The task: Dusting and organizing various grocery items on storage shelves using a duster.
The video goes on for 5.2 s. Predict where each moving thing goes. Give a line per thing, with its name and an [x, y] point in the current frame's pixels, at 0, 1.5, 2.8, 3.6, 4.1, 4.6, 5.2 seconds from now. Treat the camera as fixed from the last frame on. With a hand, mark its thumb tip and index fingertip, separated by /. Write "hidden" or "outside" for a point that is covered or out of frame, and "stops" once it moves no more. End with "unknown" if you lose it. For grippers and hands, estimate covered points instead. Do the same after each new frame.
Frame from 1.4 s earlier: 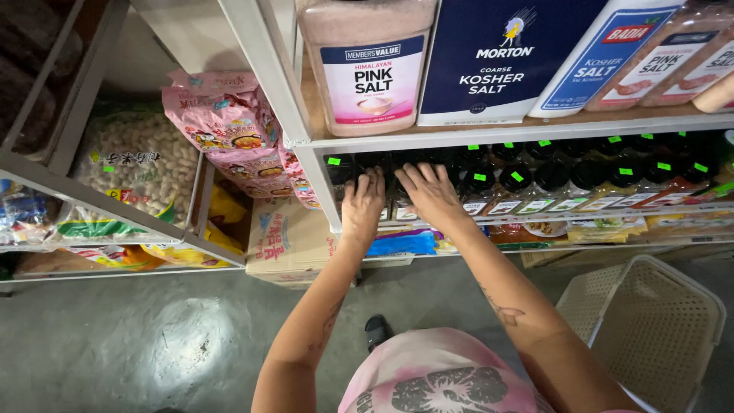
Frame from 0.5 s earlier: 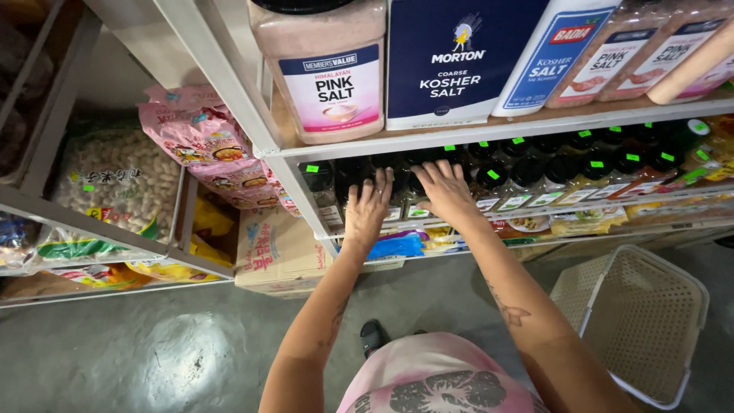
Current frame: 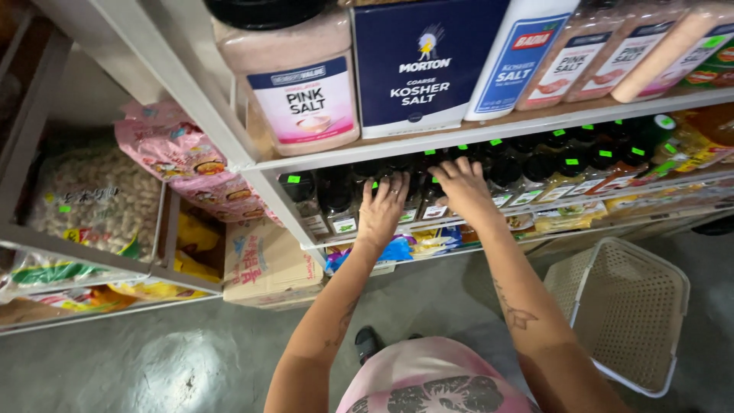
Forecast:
left hand: [403, 209]/[406, 172] [459, 187]/[465, 162] [544, 185]/[557, 139] [567, 174]/[581, 138] [599, 172]/[610, 132] [627, 159]/[623, 123] [590, 118]/[594, 103]
right hand: [439, 204]/[432, 169] [493, 180]/[501, 150] [579, 180]/[573, 139] [606, 169]/[610, 131] [623, 164]/[624, 138] [619, 126]/[638, 104] [628, 87]/[635, 72]

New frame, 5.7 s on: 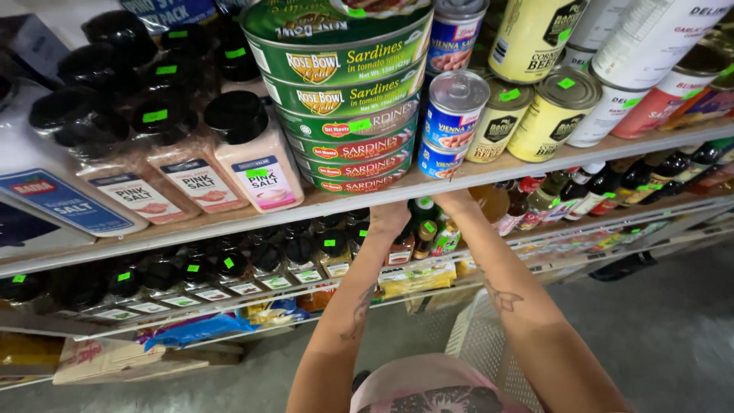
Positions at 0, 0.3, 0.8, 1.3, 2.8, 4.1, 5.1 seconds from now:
left hand: [401, 200]/[407, 185] [430, 229]/[419, 202] [424, 243]/[427, 220] [420, 236]/[425, 217] [438, 266]/[430, 254] [370, 259]/[362, 220] [440, 253]/[444, 223]
right hand: [421, 178]/[426, 158] [412, 158]/[418, 142] [451, 228]/[453, 210] [444, 230]/[447, 216] [442, 251]/[455, 244] [396, 252]/[391, 222] [450, 249]/[457, 219]

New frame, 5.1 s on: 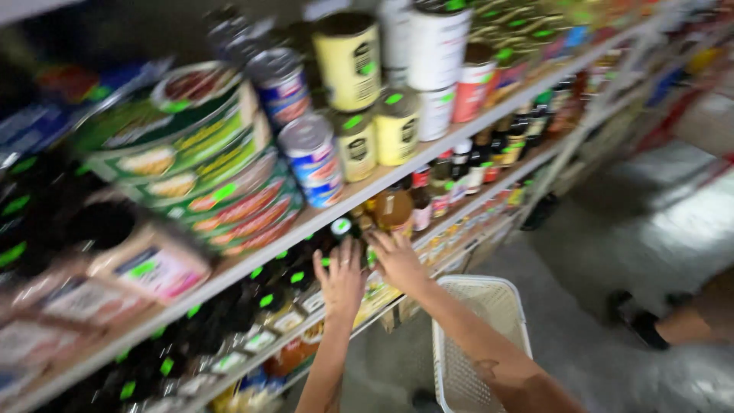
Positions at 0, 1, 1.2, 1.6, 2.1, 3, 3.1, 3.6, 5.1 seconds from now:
left hand: [367, 270]/[358, 242] [559, 307]/[551, 255] [577, 247]/[557, 205] [586, 174]/[572, 139] [585, 161]/[585, 151] outside outside outside outside
right hand: [374, 262]/[368, 234] [588, 311]/[570, 265] [596, 241]/[603, 197] [584, 145]/[598, 103] [606, 158]/[601, 155] outside outside outside outside

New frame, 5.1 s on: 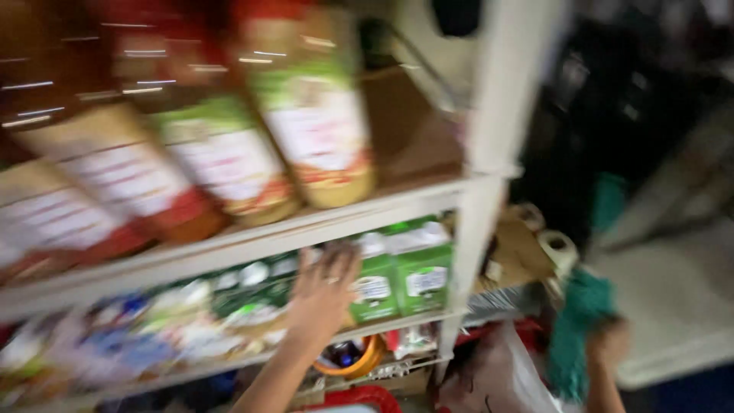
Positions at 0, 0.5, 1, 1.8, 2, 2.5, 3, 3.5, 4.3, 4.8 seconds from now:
teal microfiber duster: [579, 321] outside outside outside outside outside outside outside outside outside
left hand: [355, 294]/[357, 245] outside outside outside outside outside outside outside outside outside

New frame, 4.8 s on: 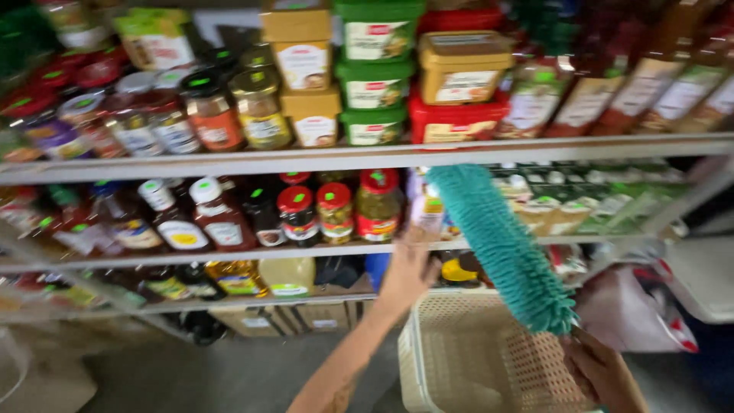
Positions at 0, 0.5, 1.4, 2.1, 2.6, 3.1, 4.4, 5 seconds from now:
teal microfiber duster: [513, 258] [507, 220] [576, 200] [635, 197] [565, 193] [486, 208] [458, 237] [395, 245]
left hand: [437, 263]/[431, 229] [571, 339]/[555, 326] [549, 265]/[544, 254] [564, 267]/[557, 240] [600, 263]/[568, 234] [433, 222]/[418, 203] [427, 270]/[413, 257] [379, 294]/[363, 285]
right hand: [555, 334]/[554, 321] [530, 282]/[527, 253] [587, 268]/[584, 248] [614, 267]/[634, 237] [583, 251]/[582, 219] [547, 275]/[534, 242] [570, 256]/[547, 233] [494, 249]/[467, 236]

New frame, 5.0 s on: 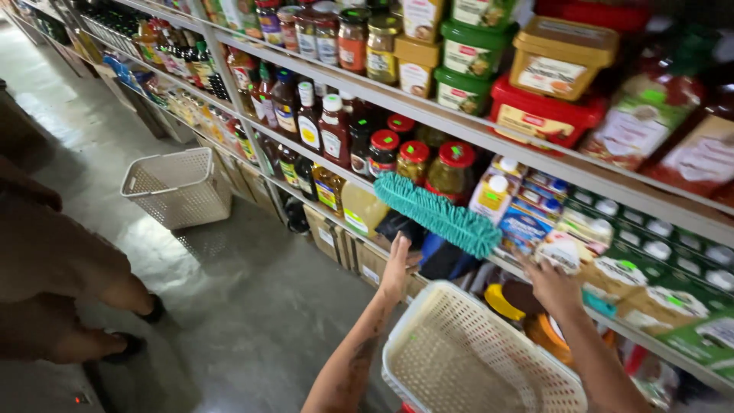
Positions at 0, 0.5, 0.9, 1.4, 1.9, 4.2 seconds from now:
teal microfiber duster: [445, 218] [378, 175] [360, 170] [488, 237] [581, 240] hidden
left hand: [401, 239]/[399, 233] [346, 181]/[335, 175] [338, 168]/[320, 160] [431, 185]/[415, 157] [544, 252]/[542, 215] [450, 236]/[458, 200]
right hand: [540, 278]/[518, 249] [442, 226]/[435, 203] [424, 216]/[416, 192] [539, 365]/[547, 342] [568, 331]/[593, 309] unknown

